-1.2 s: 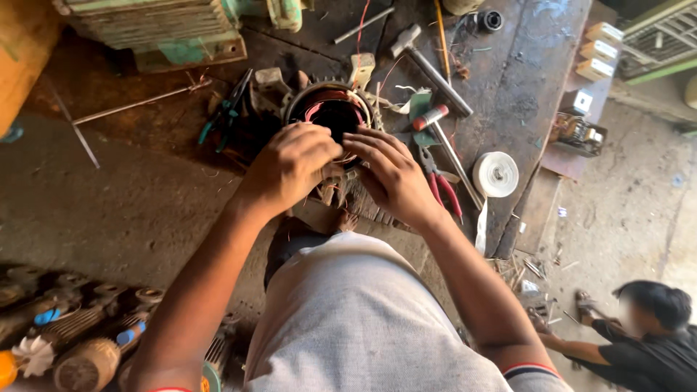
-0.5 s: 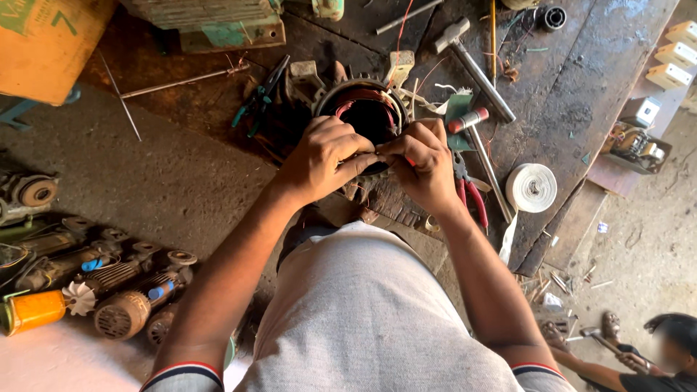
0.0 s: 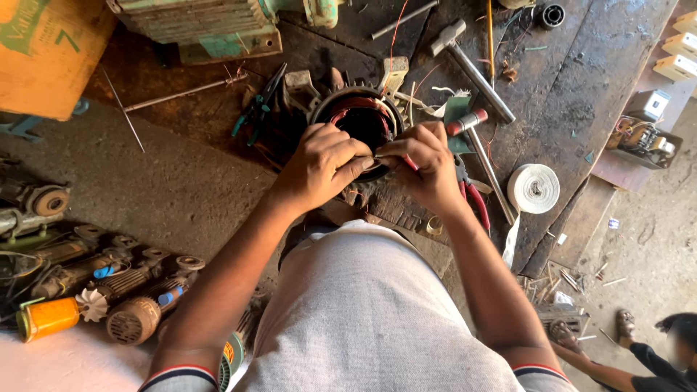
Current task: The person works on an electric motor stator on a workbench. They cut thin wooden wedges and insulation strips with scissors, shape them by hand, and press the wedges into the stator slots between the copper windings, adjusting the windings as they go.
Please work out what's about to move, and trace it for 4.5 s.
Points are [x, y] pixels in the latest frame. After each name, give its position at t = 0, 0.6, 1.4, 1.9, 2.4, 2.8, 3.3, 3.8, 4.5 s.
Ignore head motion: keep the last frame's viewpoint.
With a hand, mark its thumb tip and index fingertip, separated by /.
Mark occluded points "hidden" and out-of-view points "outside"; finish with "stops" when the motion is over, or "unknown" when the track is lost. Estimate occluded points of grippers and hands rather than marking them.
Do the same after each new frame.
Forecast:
left hand: [371, 163]/[364, 156] [369, 157]/[366, 153] [368, 159]/[360, 156] [368, 159]/[359, 156] [367, 161]/[359, 157] [358, 161]/[353, 155] [361, 162]/[358, 158] [354, 156]/[353, 149] [363, 159]/[368, 154]

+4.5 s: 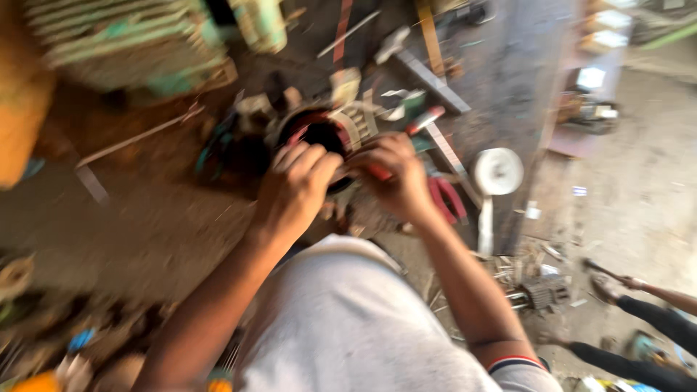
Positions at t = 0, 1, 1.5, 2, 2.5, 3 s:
thin white insulation sleeve: hidden [346, 162] [336, 168] [334, 171] [326, 171] [326, 167]
short red lead wire: [378, 171] [380, 186] [374, 185] [375, 182] [376, 178] [377, 175]
left hand: [329, 171]/[333, 166] [332, 168]/[331, 171] [323, 176]/[323, 164] [307, 171]/[319, 171] [309, 163]/[309, 168] [294, 182]/[303, 164]
right hand: [352, 173]/[351, 164] [355, 165]/[355, 153] [357, 164]/[353, 152] [350, 165]/[352, 147] [357, 169]/[369, 123] [371, 207]/[388, 184]

